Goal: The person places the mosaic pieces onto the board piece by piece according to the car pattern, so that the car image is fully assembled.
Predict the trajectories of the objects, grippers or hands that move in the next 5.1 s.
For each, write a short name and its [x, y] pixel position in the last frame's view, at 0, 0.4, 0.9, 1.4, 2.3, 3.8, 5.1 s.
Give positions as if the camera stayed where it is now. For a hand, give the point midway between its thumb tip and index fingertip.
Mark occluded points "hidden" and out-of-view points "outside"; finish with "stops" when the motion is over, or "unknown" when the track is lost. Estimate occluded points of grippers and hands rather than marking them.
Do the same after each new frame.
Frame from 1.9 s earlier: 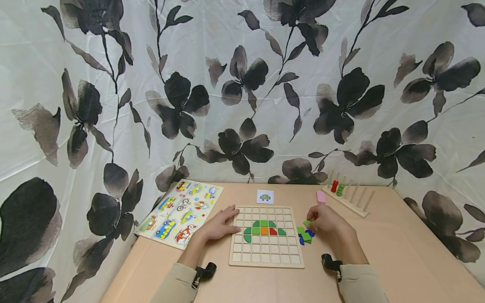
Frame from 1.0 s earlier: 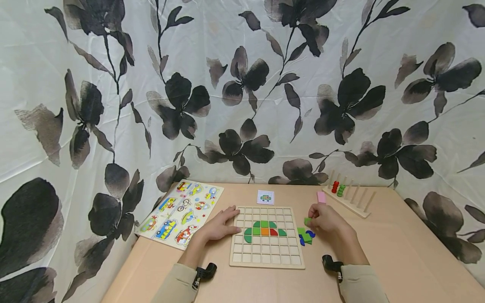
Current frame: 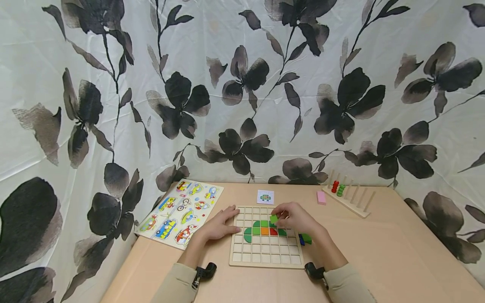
light green square tile: [274, 220] [266, 228] [259, 236] stops
light green square tile: [306, 237] [306, 237] [306, 237] [306, 237] [306, 237] [306, 234] [271, 222]
right hand: [272, 221] [264, 231] [256, 241] [256, 242] [269, 225] [304, 236] [269, 224]

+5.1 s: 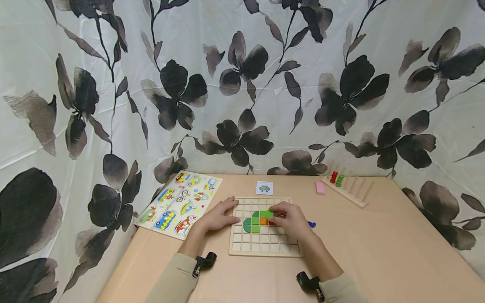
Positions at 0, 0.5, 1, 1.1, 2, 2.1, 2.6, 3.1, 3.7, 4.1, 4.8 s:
light green square tile: [270, 215] [265, 229] stops
light green square tile: [300, 221] [300, 221] [300, 221] [300, 221] [300, 221] [300, 220] [298, 212] [291, 214] [277, 223] [275, 227] [273, 230]
right hand: [267, 216] [262, 231] [294, 212] [298, 214] [300, 222] [300, 222] [297, 213] [290, 215] [276, 225] [273, 231] [272, 234]

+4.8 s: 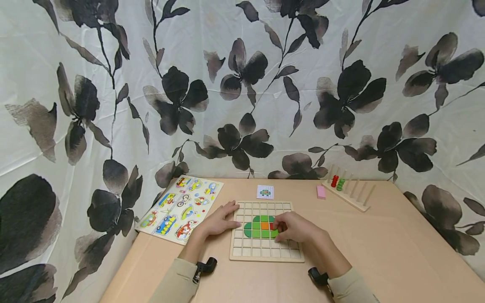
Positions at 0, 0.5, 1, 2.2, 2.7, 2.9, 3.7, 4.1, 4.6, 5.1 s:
dark green quarter-circle tile: [309, 235] [309, 235] [309, 235] [309, 235] [309, 235] [309, 235] [297, 224] [285, 228] [283, 232] [282, 234]
right hand: [273, 238] [272, 237] [277, 221] [310, 236] [309, 238] [309, 237] [296, 224] [286, 229] [282, 234] [281, 236]

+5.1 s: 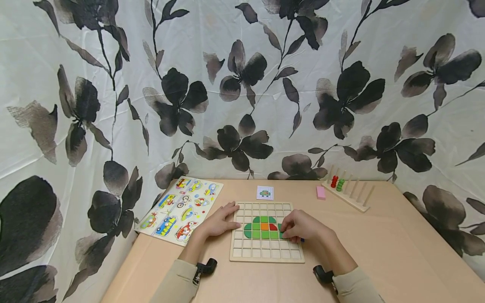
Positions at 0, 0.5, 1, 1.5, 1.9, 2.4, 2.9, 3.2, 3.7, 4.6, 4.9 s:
blue semicircle tile: [301, 231] [301, 231] [301, 231] [301, 230] [288, 219] [261, 231] [255, 239] [255, 244] stops
right hand: [281, 237] [288, 226] [299, 227] [300, 232] [288, 223] [260, 235] [254, 242] [254, 246] stops

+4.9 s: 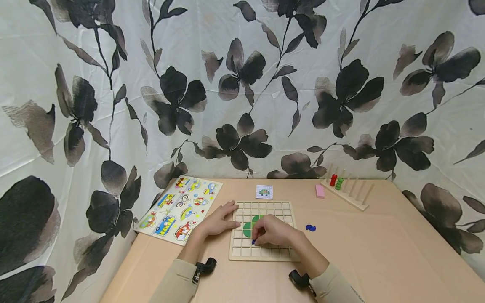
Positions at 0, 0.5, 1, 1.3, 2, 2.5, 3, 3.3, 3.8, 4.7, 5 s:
blue semicircle tile: [309, 226] [309, 226] [309, 226] [309, 226] [309, 226] [309, 227] [308, 227] hidden hidden [302, 221] [288, 218]
right hand: [253, 245] [252, 245] [251, 245] [251, 245] [251, 244] [279, 225] [304, 230] [305, 231] [306, 229] [304, 223] [286, 220]

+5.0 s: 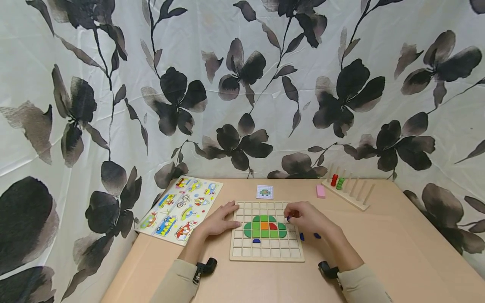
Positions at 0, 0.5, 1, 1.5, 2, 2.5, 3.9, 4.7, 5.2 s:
blue semicircle tile: [289, 219] [263, 231] [256, 244] stops
right hand: [287, 221] [260, 234] [252, 246] [253, 247] [253, 247] [255, 245] [280, 227] [301, 239] [302, 236]

